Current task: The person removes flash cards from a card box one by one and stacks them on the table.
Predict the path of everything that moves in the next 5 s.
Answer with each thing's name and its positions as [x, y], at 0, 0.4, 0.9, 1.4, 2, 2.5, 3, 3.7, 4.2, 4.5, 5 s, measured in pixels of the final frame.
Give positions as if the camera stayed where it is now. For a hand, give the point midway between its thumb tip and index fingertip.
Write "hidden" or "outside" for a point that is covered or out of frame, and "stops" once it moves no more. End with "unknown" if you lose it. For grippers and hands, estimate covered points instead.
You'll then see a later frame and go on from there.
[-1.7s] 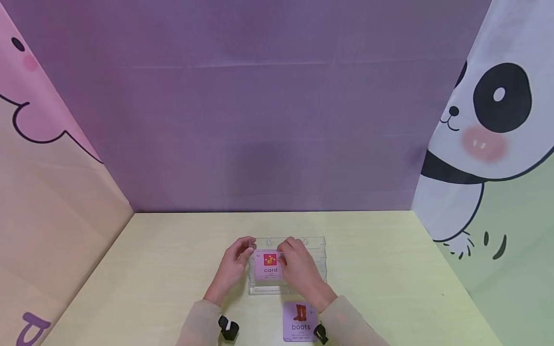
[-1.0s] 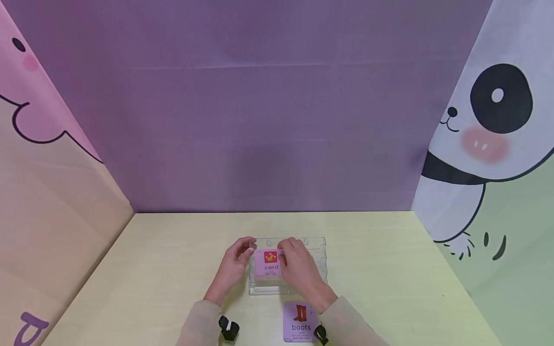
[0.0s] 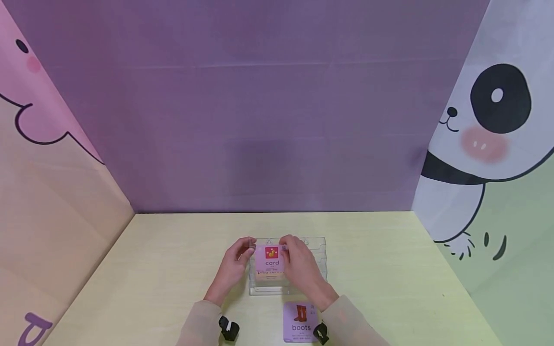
pink "card" flash card: [272, 259] [272, 257] [274, 254] [278, 255] [284, 257] [288, 258] [294, 261] [298, 266] [300, 272] [300, 275] [299, 284]
right hand: [272, 246] [272, 244] [275, 241] [279, 241] [285, 243] [290, 244] [296, 248] [301, 252] [303, 257] [303, 261] [303, 268]

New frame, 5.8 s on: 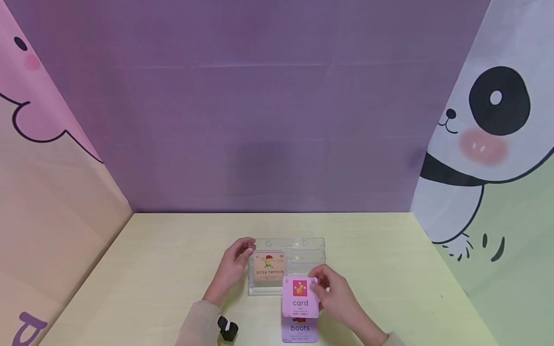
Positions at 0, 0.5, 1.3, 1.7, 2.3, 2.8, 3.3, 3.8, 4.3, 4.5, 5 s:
pink "card" flash card: [300, 296] [301, 304] [300, 313] [300, 316] [302, 324] stops
right hand: [301, 279] [301, 286] [299, 293] [298, 295] [301, 302] [300, 302] [299, 304] [300, 304] [299, 302] [298, 299] [295, 291]

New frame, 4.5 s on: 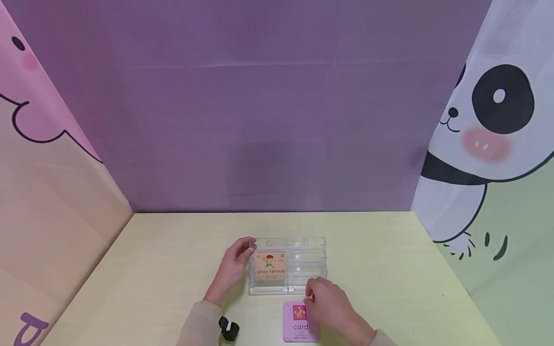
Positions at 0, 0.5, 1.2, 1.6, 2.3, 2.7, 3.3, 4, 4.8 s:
right hand: [298, 296] [295, 289] [289, 274] [286, 266] [282, 257] [280, 254] [276, 251] [273, 251] [270, 253]

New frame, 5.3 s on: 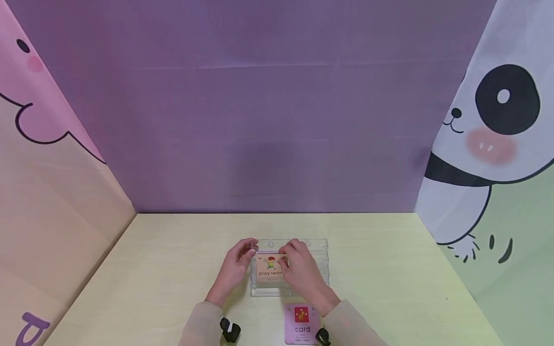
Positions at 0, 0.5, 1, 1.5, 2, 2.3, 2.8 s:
orange "play tennis" flash card: [272, 268] [272, 268] [272, 266] [273, 264] [273, 264] [273, 261] [271, 252]
right hand: [271, 255] [271, 256] [271, 255] [272, 253] [272, 251] [273, 249] [271, 240]

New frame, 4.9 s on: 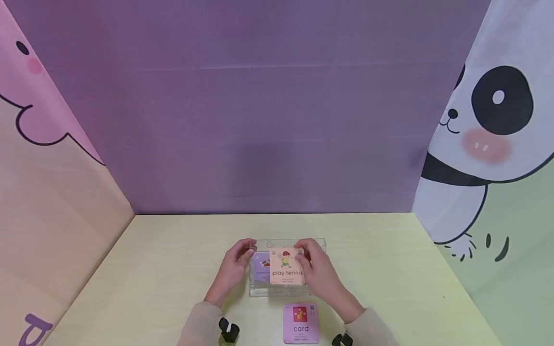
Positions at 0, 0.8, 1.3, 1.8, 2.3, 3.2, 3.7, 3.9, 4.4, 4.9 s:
orange "play tennis" flash card: [287, 266] [297, 272] [299, 277] [301, 282] [303, 288] [304, 296] [303, 299] [303, 302] [301, 304] [301, 311]
right hand: [288, 250] [297, 254] [300, 259] [301, 264] [303, 268] [304, 276] [303, 280] [302, 282] [300, 285] [299, 290]

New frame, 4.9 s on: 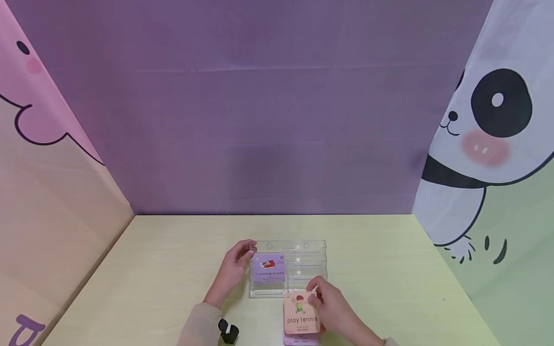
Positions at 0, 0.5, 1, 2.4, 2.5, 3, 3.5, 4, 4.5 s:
right hand: [299, 292] [296, 293] [296, 295] [298, 302] [298, 302] [299, 303] [296, 299] [293, 289] [290, 278]

